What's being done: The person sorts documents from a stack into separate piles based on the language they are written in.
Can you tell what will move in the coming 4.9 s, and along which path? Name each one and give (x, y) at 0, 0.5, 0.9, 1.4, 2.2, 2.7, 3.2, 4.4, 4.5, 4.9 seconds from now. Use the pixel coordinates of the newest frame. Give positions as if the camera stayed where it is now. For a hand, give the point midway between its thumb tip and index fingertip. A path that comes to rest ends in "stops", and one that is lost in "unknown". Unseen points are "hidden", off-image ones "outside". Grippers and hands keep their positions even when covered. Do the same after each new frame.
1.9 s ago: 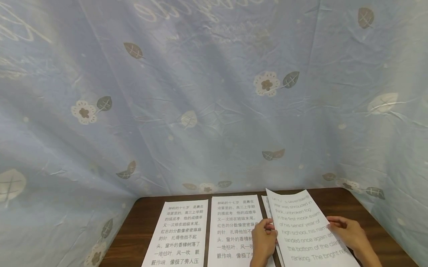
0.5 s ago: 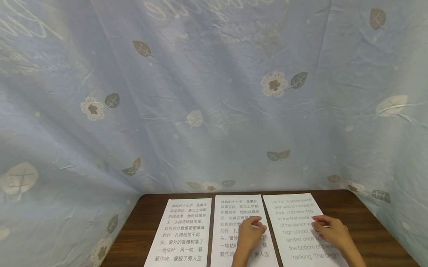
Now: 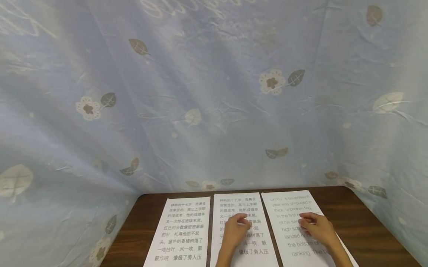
left hand: (249, 218) (235, 218) (225, 218) (215, 217) stops
right hand: (298, 217) (287, 218) (278, 219) (270, 219) (265, 223) (265, 225) (265, 224) stops

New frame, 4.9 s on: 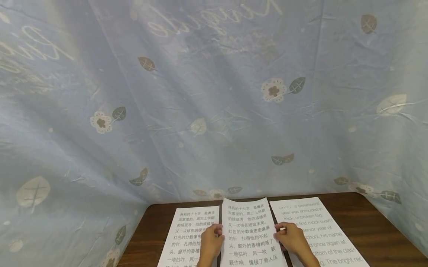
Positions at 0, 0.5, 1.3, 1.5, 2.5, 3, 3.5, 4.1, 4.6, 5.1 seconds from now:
white sheet with Chinese text: (250, 235) (248, 233) (238, 234) (233, 235) (212, 237) (201, 237) (194, 238) (190, 237) (189, 241) (189, 243)
left hand: (223, 229) (221, 227) (210, 230) (205, 230) (186, 234) (175, 237) (169, 239) (164, 239) stops
right hand: (272, 230) (272, 229) (263, 231) (258, 232) (238, 233) (226, 235) (218, 237) (213, 237) stops

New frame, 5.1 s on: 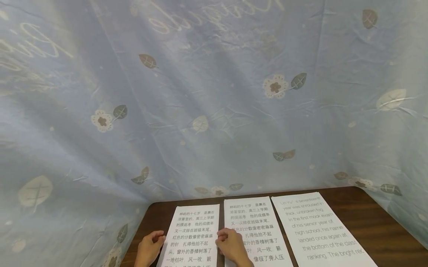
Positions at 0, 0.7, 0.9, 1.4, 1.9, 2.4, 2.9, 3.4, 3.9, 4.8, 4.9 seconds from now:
left hand: (165, 235) (180, 228) (187, 226) (201, 224) (214, 222) (224, 222) (226, 224) (226, 226) stops
right hand: (216, 237) (226, 235) (229, 233) (241, 231) (257, 228) (270, 226) (278, 224) (278, 227) stops

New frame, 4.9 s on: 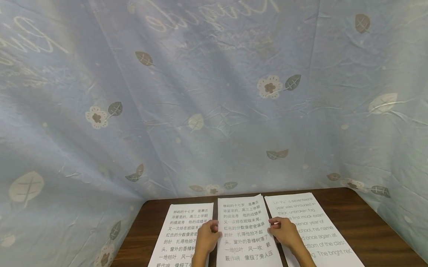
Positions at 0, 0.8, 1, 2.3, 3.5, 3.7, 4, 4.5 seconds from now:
white sheet with Chinese text: (245, 231) (243, 227) (241, 227) (223, 225) (203, 229) (200, 230) (195, 230) (189, 231)
left hand: (219, 226) (216, 221) (214, 220) (196, 221) (177, 226) (174, 226) (169, 227) (164, 229)
right hand: (267, 226) (266, 223) (265, 221) (249, 222) (228, 226) (225, 227) (220, 228) (213, 229)

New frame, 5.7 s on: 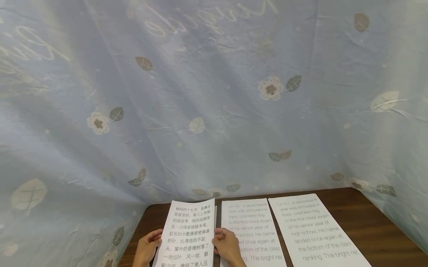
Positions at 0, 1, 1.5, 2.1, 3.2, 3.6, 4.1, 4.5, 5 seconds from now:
left hand: (163, 235) (163, 233) (162, 230) (174, 229) (200, 224) (209, 224) (219, 224) (218, 226) (221, 228)
right hand: (212, 233) (214, 235) (215, 235) (227, 231) (271, 226) (275, 226) stops

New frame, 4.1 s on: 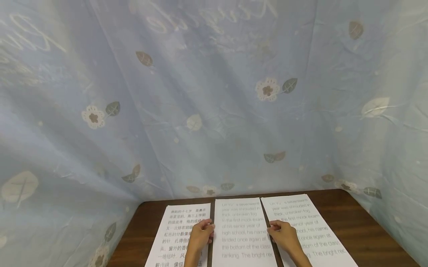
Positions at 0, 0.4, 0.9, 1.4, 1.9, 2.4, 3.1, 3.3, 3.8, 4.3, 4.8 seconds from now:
white sheet with English text: (242, 233) (241, 233) (241, 232) (241, 232) (240, 230) (241, 229) (246, 229) (248, 229) (258, 228) (270, 228) (280, 229)
left hand: (212, 221) (211, 223) (214, 226) (215, 225) (215, 224) (215, 223) (219, 224) (222, 224) (230, 223) (242, 224) (252, 224)
right hand: (268, 226) (267, 226) (265, 227) (264, 227) (263, 224) (263, 224) (268, 225) (270, 224) (280, 223) (293, 224) (303, 226)

